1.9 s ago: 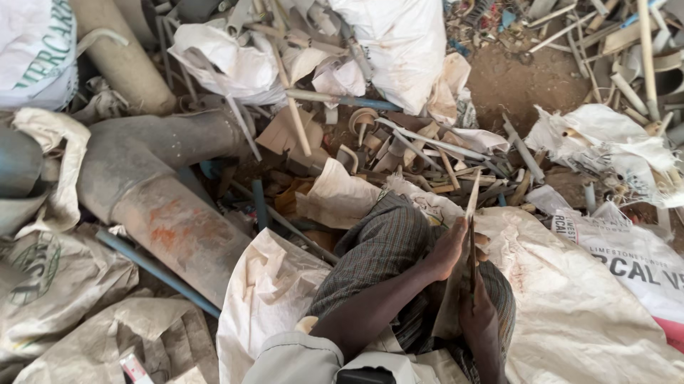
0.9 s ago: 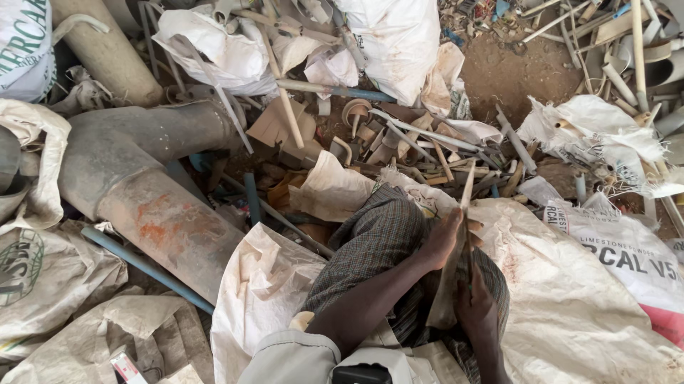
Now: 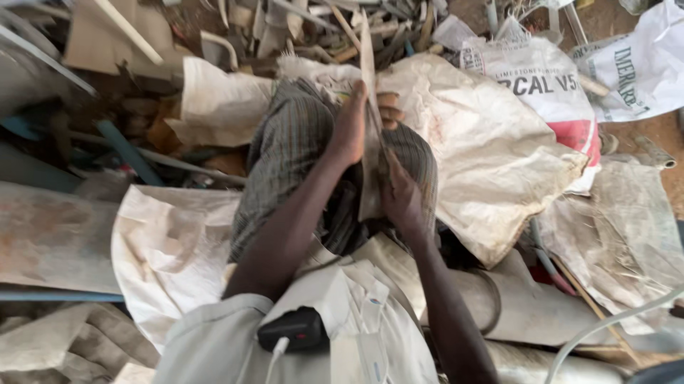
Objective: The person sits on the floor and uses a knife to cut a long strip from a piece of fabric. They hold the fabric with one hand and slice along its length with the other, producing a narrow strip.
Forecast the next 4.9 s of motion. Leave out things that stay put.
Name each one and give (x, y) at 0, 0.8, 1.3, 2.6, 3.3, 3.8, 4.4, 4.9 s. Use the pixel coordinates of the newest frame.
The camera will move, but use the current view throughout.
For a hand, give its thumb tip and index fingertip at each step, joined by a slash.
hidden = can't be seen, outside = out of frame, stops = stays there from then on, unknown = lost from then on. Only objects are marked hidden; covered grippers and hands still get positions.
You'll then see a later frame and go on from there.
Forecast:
tapered off-white strip: (370, 117) (370, 119) (367, 122) (375, 120) (382, 95) (382, 91) (361, 85) (417, 133)
knife with green handle: (382, 144) (383, 140) (386, 133) (388, 150) (405, 167) (404, 168) (436, 178) (482, 191)
left hand: (358, 82)/(389, 93) (357, 83)/(383, 80) (356, 93)/(366, 83) (374, 89)/(383, 95) (383, 76)/(394, 71) (378, 60)/(394, 44) (328, 50)/(336, 39) (383, 118)/(392, 97)
right hand: (387, 179)/(391, 146) (380, 168)/(387, 134) (381, 149)/(388, 122) (381, 174)/(392, 146) (390, 182)/(392, 172) (389, 186)/(394, 170) (421, 183)/(418, 179) (467, 191)/(472, 190)

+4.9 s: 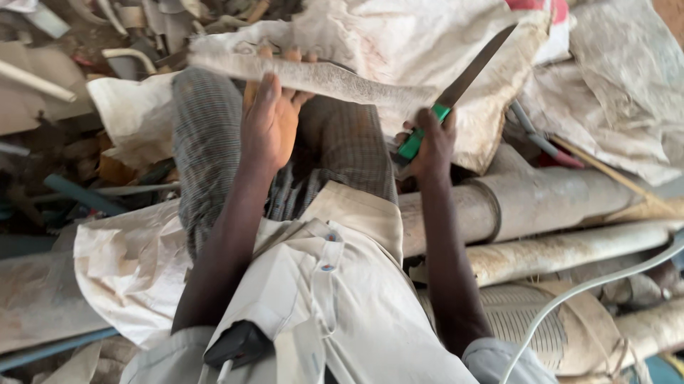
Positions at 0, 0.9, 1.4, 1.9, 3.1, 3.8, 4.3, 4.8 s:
tapered off-white strip: (318, 79) (422, 92) (373, 46) (302, 38) (385, 150) (419, 178) (436, 177) (438, 182)
knife with green handle: (444, 105) (497, 86) (450, 27) hidden (441, 171) (456, 195) (464, 196) (477, 236)
left hand: (266, 82)/(272, 50) (337, 120)/(359, 122) (347, 60)/(374, 46) (286, 15)/(274, 3) (375, 153)/(376, 130) (400, 158)/(393, 169) (405, 161)/(398, 174) (409, 169)/(404, 183)
right hand: (426, 112)/(433, 108) (511, 33)/(505, 44) outside unknown

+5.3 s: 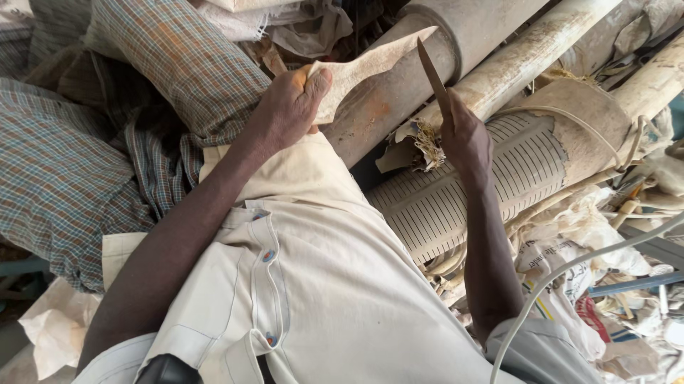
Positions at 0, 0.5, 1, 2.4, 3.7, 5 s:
tapered off-white strip: (366, 66) (357, 61) (350, 66) (358, 70) (356, 61) (353, 66)
knife with green handle: (440, 94) (410, 90) (435, 89) (435, 99) (402, 101) (373, 70)
left hand: (327, 71)/(327, 95) (309, 58)/(318, 66) (306, 62)/(317, 68) (317, 58)/(320, 82) (316, 58)/(326, 66) (296, 50)/(313, 51)
right hand: (447, 110)/(447, 93) (429, 112)/(424, 88) (440, 106)/(437, 88) (438, 109)/(435, 93) (419, 120)/(413, 101) (387, 78)/(376, 59)

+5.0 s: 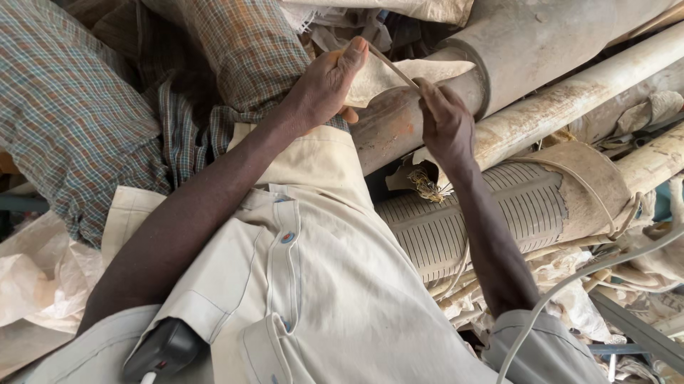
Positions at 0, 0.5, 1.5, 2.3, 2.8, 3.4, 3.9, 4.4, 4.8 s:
tapered off-white strip: (398, 75) (404, 77) (407, 78) (413, 72) (408, 65) (384, 19) outside outside outside
knife with green handle: (410, 83) (447, 105) (441, 124) (423, 134) (413, 134) (396, 71) (381, 44) (296, 39) (260, 71)
left hand: (354, 45)/(359, 51) (369, 55)/(366, 83) (380, 70)/(375, 92) (384, 70)/(386, 80) (381, 72)/(383, 79) (371, 56)/(368, 14) (295, 20)/outside outside outside
right hand: (422, 93)/(417, 73) (453, 118)/(451, 106) (448, 147)/(451, 126) (432, 158)/(431, 132) (419, 155)/(422, 126) (382, 86)/(407, 45) (361, 66)/(386, 9) (296, 84)/(300, 11) (279, 107)/(260, 46)

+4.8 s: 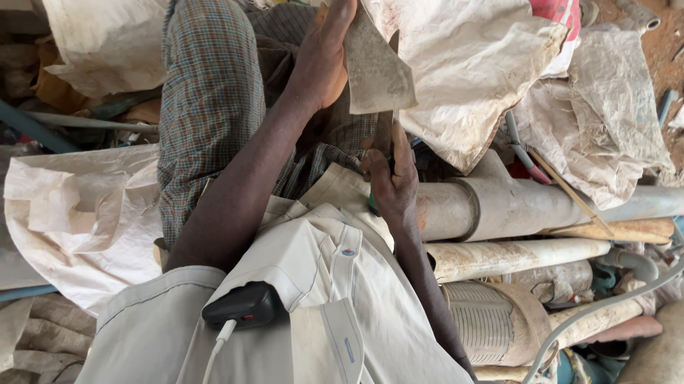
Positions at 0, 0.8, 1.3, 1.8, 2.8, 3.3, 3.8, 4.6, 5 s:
tapered off-white strip: (369, 53) (343, 42) (347, 50) (341, 53) (331, 53) (333, 45) (334, 45) stops
knife with green handle: (384, 128) (363, 111) (369, 97) (357, 98) (341, 99) (356, 90) (348, 100) (347, 86) (351, 87)
left hand: (332, 9)/outside outside/(366, 3) outside/(374, 27) (326, 7)/(360, 14) (306, 7)/outside (309, 12)/(335, 7) (308, 2)/(335, 19) (300, 5)/(332, 21) (308, 2)/(337, 2)
right hand: (378, 155)/(397, 116) (365, 150)/(377, 114) (364, 139)/(377, 105) (360, 128)/(367, 91) (353, 130)/(357, 93) (356, 136)/(360, 97) (351, 133)/(358, 95) (350, 133)/(355, 95) (354, 131)/(361, 94)

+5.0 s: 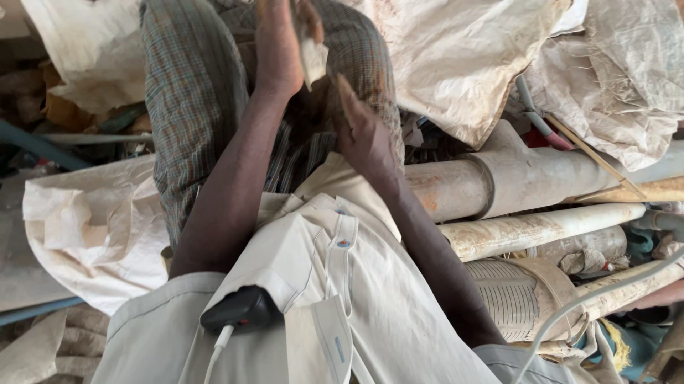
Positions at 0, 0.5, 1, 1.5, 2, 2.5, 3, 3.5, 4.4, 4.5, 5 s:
tapered off-white strip: (309, 41) (312, 38) (305, 44) (310, 35) (314, 38) (304, 32) (318, 40) (314, 32) (297, 41) stops
knife with green handle: (331, 77) (331, 87) (326, 76) (329, 84) (332, 66) (323, 88) (339, 63) (326, 79) (326, 78) (318, 89) (320, 65)
left hand: outside outside/(309, 7) outside/(311, 10) outside outside/(314, 3) outside outside (287, 3)/outside (254, 2)/outside outside/(300, 0) outside/(295, 5)

